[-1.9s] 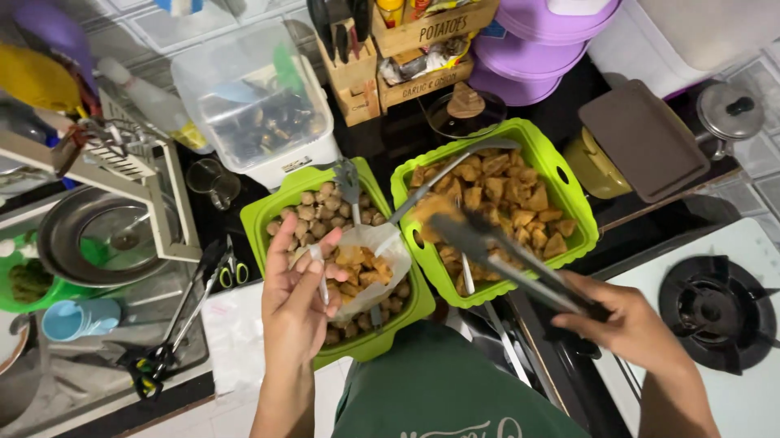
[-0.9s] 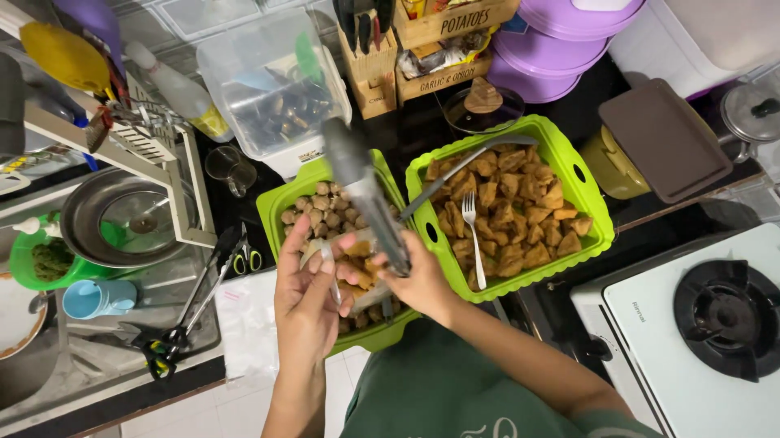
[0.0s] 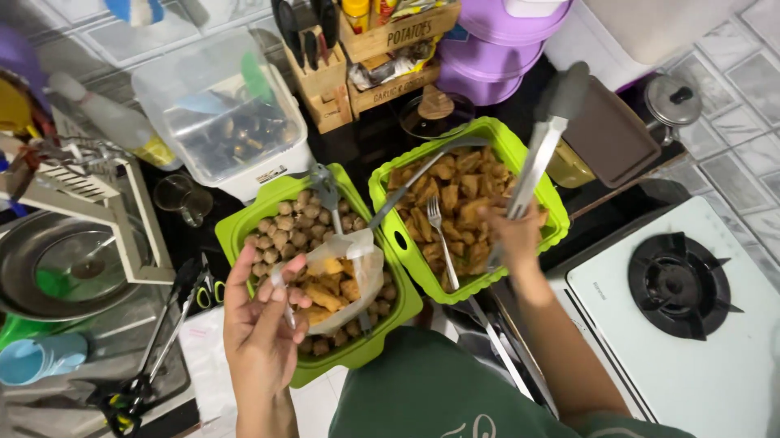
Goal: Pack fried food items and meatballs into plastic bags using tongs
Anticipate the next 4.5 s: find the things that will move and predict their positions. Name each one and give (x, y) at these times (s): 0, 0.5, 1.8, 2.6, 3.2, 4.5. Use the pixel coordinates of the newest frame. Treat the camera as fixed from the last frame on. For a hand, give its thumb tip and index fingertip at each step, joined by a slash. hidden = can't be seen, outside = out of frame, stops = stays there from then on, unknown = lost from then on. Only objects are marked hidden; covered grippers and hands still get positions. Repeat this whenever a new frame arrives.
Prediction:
metal tongs with dark grey tips: (536, 164) (378, 189) (431, 141) (515, 166) (490, 206) (487, 216)
clear plastic bag: (335, 286) (335, 283) (316, 289) (334, 289) (327, 302) (344, 296)
left hand: (278, 291)/(251, 246) (299, 290)/(273, 245) (372, 306)/(373, 303) (320, 309)/(328, 290) (270, 346)/(263, 342) (320, 277)/(309, 248)
right hand: (475, 209)/(495, 190) (363, 274)/(392, 224) (393, 191)/(381, 182) (482, 199)/(491, 199) (435, 238)/(448, 217) (367, 270)/(360, 248)

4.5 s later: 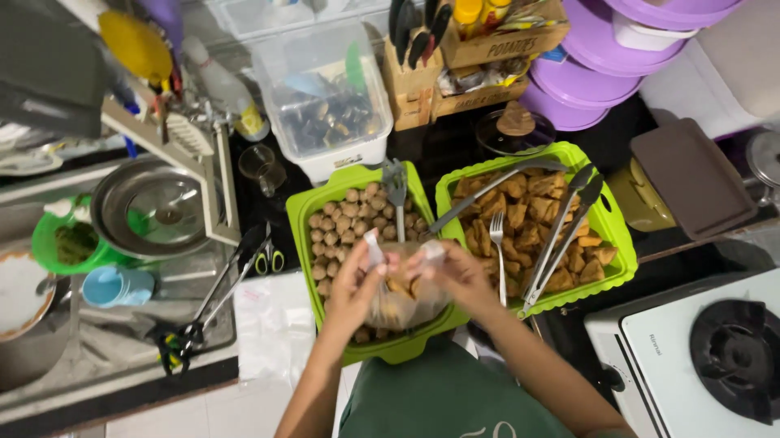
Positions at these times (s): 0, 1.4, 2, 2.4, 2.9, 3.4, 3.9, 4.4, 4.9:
left hand: (383, 266)/(378, 237) (405, 284)/(404, 283) (395, 278)/(395, 283) (350, 283)/(348, 287) (418, 297)/(405, 288) (407, 273)/(400, 272) (404, 295)/(402, 286) (390, 290)/(398, 280) (392, 282)/(388, 287)
right hand: (428, 270)/(424, 247) (411, 284)/(411, 296) (408, 285)/(417, 285) (437, 292)/(440, 300) (396, 290)/(395, 280) (406, 285)/(404, 271) (408, 268)/(406, 271) (393, 294)/(387, 284) (389, 308)/(395, 291)

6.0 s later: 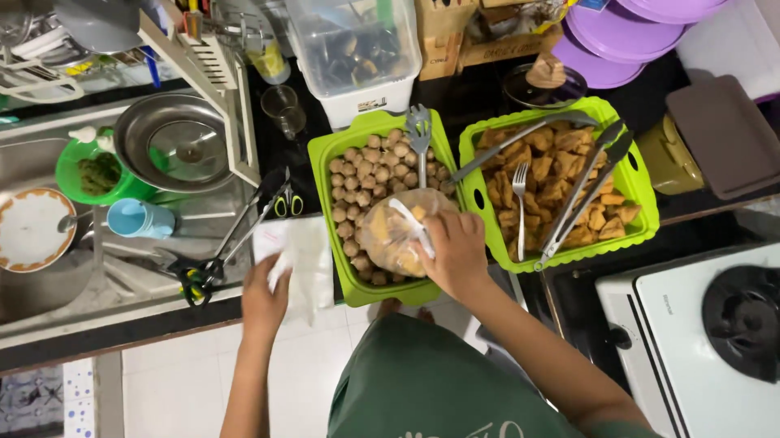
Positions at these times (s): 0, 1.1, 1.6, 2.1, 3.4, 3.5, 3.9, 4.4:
clear plastic bag: (405, 232) outside outside outside hidden hidden hidden hidden
clear plastic bag: (296, 265) hidden hidden hidden (290, 255) (290, 255) (289, 254) (314, 300)
right hand: (417, 238)/(424, 221) outside outside outside (446, 321)/(440, 297) (445, 321)/(438, 297) (449, 319)/(444, 299) (446, 311)/(438, 289)

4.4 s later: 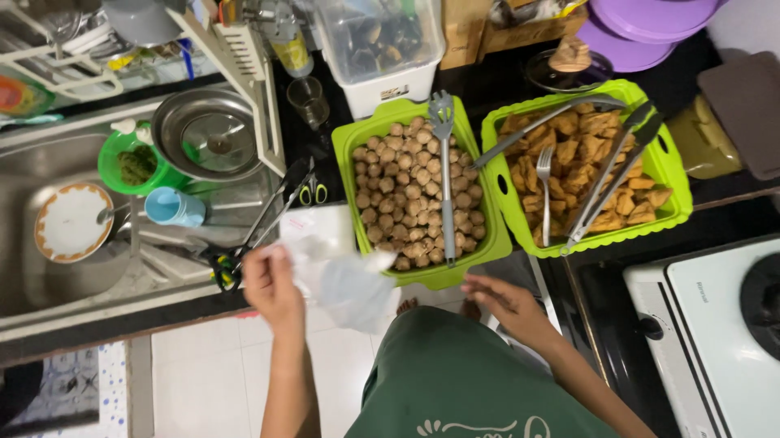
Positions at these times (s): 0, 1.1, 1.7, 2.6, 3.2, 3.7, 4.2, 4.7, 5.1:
clear plastic bag: (347, 286) (486, 223) (616, 213) (550, 226) (533, 247) (573, 211) (567, 236) (609, 141) (531, 186)
left hand: (278, 253)/(280, 253) (447, 147)/(448, 147) (608, 169)/(617, 144) (566, 190)/(569, 172) (541, 249)/(539, 252) (549, 224)/(522, 177) (524, 243)/(521, 254) (536, 219)/(521, 205) (499, 206)/(501, 185)
right hand: (479, 298)/(470, 277) (525, 305)/(529, 273) (592, 224)/(595, 206) (594, 236)/(593, 204) (544, 259)/(552, 235) (602, 226)/(613, 213) (593, 250)/(591, 237) (663, 235)/(701, 182) (606, 187)/(622, 172)

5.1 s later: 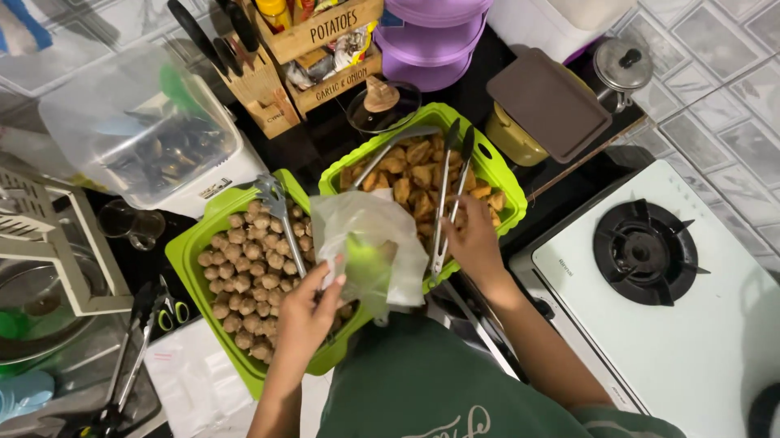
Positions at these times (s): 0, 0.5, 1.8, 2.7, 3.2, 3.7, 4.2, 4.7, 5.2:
metal tongs with dark grey tips: (448, 201) (482, 194) (474, 221) (466, 205) (463, 207) (480, 204) (454, 204) (495, 228) (486, 219)
clear plastic bag: (368, 249) (339, 273) (348, 258) (353, 231) (360, 237) (359, 236) stops
left hand: (341, 283)/(339, 258) (312, 306)/(296, 289) (302, 262)/(293, 240) (320, 248)/(309, 204) (325, 257)/(309, 207) (324, 254)/(306, 207) (317, 253)/(288, 204) (320, 257)/(290, 207) (326, 259)/(295, 207)
right hand: (442, 220)/(452, 199) (467, 217)/(472, 212) (480, 249)/(499, 244) (492, 262)/(508, 232) (472, 241)/(492, 223) (506, 240)/(509, 225) (492, 251)/(495, 216) (513, 261)/(530, 238) (516, 256)/(518, 237)

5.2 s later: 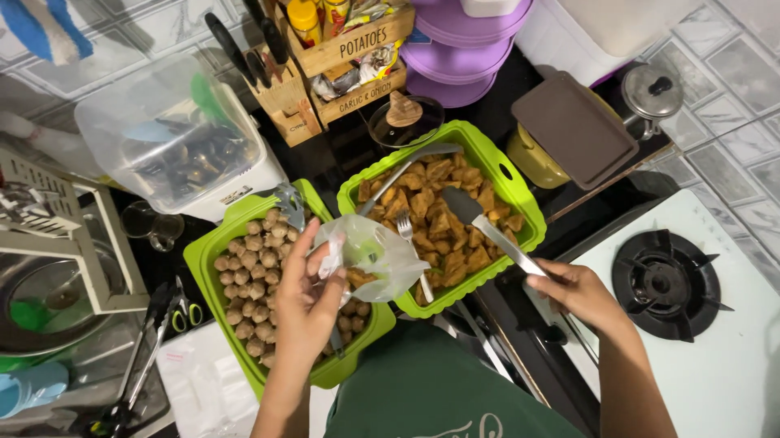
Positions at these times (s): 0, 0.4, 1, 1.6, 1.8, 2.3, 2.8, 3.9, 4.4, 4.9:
metal tongs with dark grey tips: (502, 241) (424, 267) (538, 240) (504, 244) (497, 239) (511, 245) (498, 272) (528, 250) (522, 260) (513, 254)
clear plastic bag: (370, 258) (359, 258) (385, 259) (392, 255) (395, 256) (392, 258) (384, 264) (376, 256) (382, 255) (387, 254)
left hand: (342, 277)/(316, 224) (336, 271)/(300, 217) (345, 282)/(313, 223) (349, 278)/(318, 221) (352, 274)/(323, 217) (348, 278)/(317, 222) (347, 284)/(313, 225) (339, 285)/(302, 229) (347, 288)/(312, 228) (350, 288)/(313, 228)
right hand: (532, 281)/(533, 261) (473, 308)/(472, 271) (552, 282)/(581, 254) (509, 274)/(537, 257) (497, 267)/(522, 258) (517, 270)/(522, 259) (543, 321)/(526, 281) (535, 283)/(564, 255) (530, 296)/(557, 266) (530, 291)/(545, 263)

